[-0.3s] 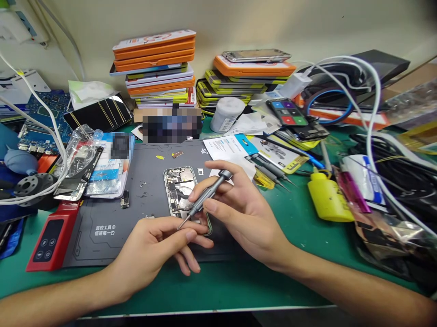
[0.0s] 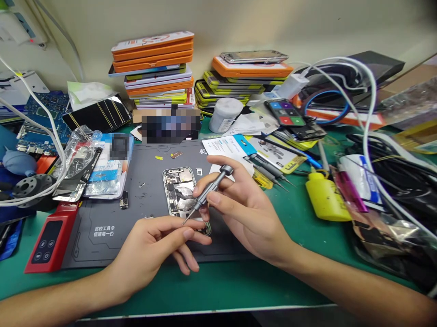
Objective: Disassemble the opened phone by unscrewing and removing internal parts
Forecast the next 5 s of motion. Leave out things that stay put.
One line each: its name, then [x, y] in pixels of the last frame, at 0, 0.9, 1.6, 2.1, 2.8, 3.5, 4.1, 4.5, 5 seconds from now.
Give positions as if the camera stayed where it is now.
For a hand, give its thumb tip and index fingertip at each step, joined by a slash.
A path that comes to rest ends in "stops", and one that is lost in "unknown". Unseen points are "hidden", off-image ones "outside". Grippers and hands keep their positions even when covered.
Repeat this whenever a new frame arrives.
gray precision screwdriver: [209, 192] [216, 191] [216, 199] [230, 187] [217, 196] [214, 198] [200, 215] [199, 217] [192, 220]
left hand: [200, 228]/[208, 224] [199, 223]/[208, 223] [198, 221]/[207, 228] [192, 214]/[202, 219] [208, 230]/[208, 243] [207, 304]/[207, 290] [190, 261]/[188, 246] [189, 261]/[187, 246] [187, 262]/[187, 246]
right hand: [208, 192]/[208, 163] [216, 193]/[220, 160] [213, 205]/[226, 177] [225, 186]/[228, 149] [213, 196]/[210, 158] [203, 211]/[218, 180] [195, 223]/[194, 199] [194, 224]/[190, 201] [203, 226]/[181, 211]

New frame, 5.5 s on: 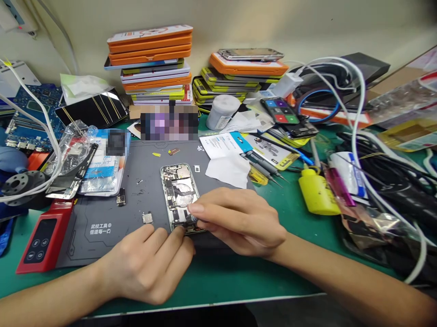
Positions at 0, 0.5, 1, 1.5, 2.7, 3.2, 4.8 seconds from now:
left hand: [185, 254]/[185, 240] [187, 249]/[187, 239] [187, 246]/[187, 241] [189, 255]/[188, 243] [186, 256]/[185, 240] [190, 262]/[188, 243] [193, 262]/[186, 244]
right hand: [206, 219]/[186, 208] [207, 216]/[187, 204] [205, 214]/[185, 204] [204, 212]/[186, 208] [206, 209]/[187, 200] [200, 217]/[185, 214] unknown

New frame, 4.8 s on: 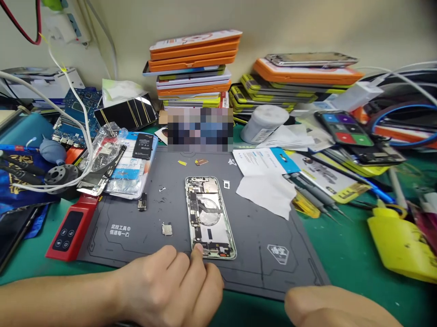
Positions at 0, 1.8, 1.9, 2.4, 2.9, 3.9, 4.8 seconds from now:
gray precision screwdriver: hidden hidden hidden hidden [337, 251] [285, 232] [280, 259]
left hand: [214, 288]/[207, 265] [214, 270]/[215, 253] [209, 268]/[215, 253] [215, 293]/[212, 284] [223, 280]/[228, 282] [223, 261]/[225, 268] [215, 229]/[208, 238]

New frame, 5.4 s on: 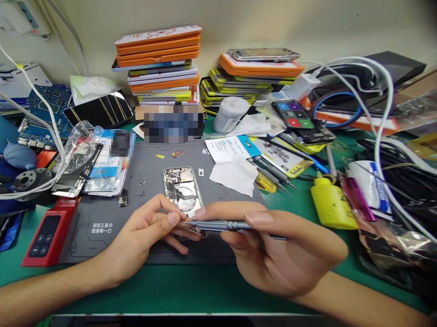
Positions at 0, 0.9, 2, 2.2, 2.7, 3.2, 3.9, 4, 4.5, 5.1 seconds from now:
gray precision screwdriver: [227, 225] [248, 216] [229, 218] [219, 217] [204, 190] [182, 221] [180, 219] [175, 221] [171, 224] [173, 218]
left hand: [184, 212]/[181, 223] [194, 219]/[186, 227] [200, 228]/[195, 236] [201, 233]/[194, 240] [205, 310]/[204, 307] [207, 316]/[203, 300] [200, 290]/[204, 281] [200, 290]/[203, 281] [197, 286]/[201, 278] [200, 283]/[200, 275]
right hand: [226, 222]/[242, 203] [235, 217]/[251, 200] [231, 222]/[245, 204] [228, 222]/[241, 201] [204, 197]/[219, 156] [185, 226]/[184, 207] [183, 226]/[174, 204] [181, 230]/[168, 207] [192, 224]/[166, 212] [193, 216]/[163, 207]

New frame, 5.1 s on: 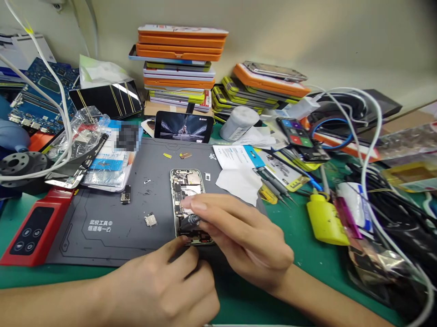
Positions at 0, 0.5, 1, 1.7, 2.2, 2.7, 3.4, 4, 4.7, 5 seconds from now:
gray precision screwdriver: [190, 221] [189, 225] [185, 229] [186, 224] [183, 227] [189, 222] [205, 222] [204, 223] [201, 232] [204, 229]
left hand: [206, 292]/[204, 283] [205, 291]/[205, 283] [206, 292]/[202, 285] [206, 293]/[205, 284] [204, 293]/[202, 288] [207, 303]/[209, 289] [208, 299]/[210, 283] [208, 295]/[208, 284] [207, 296]/[209, 283] [205, 295]/[207, 283]
right hand: [209, 220]/[188, 207] [207, 225]/[182, 217] [207, 229]/[180, 223] [205, 225]/[182, 217] [203, 228]/[179, 219] [205, 222]/[183, 213] [222, 225]/[201, 206] [218, 228]/[198, 215] [219, 238]/[200, 234] [221, 237]/[203, 224]

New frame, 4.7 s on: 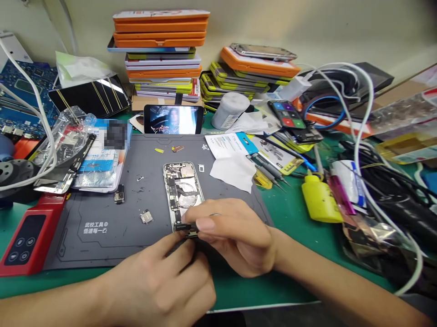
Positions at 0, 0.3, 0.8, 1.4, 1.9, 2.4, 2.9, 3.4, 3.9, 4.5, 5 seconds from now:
gray precision screwdriver: [191, 227] [194, 223] [194, 223] [199, 218] [200, 219] [193, 223] [200, 228] [229, 200] [218, 174] [219, 175] [222, 202]
left hand: [205, 287]/[207, 274] [202, 286]/[206, 274] [205, 287]/[205, 274] [206, 288]/[205, 274] [206, 288]/[206, 275] [203, 286]/[204, 274] [205, 287]/[204, 275] [201, 283]/[208, 270] [207, 283]/[196, 287] [203, 277]/[190, 287] [205, 319]/[191, 316]
right hand: [211, 231]/[189, 229] [212, 230]/[192, 220] [212, 227]/[192, 220] [214, 223]/[197, 212] [213, 225]/[198, 213] [213, 231]/[188, 229] [214, 234]/[189, 237] [215, 203]/[198, 187] [210, 177]/[200, 170] [208, 174]/[206, 168] [271, 146]/[272, 155]

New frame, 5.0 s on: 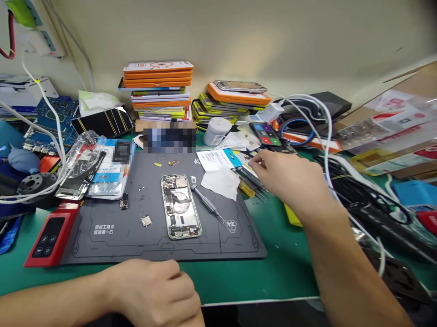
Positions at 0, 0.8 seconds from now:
left hand: [197, 309]/[185, 305] [195, 289]/[181, 297]
right hand: [253, 162]/[256, 169] [249, 171]/[249, 174]

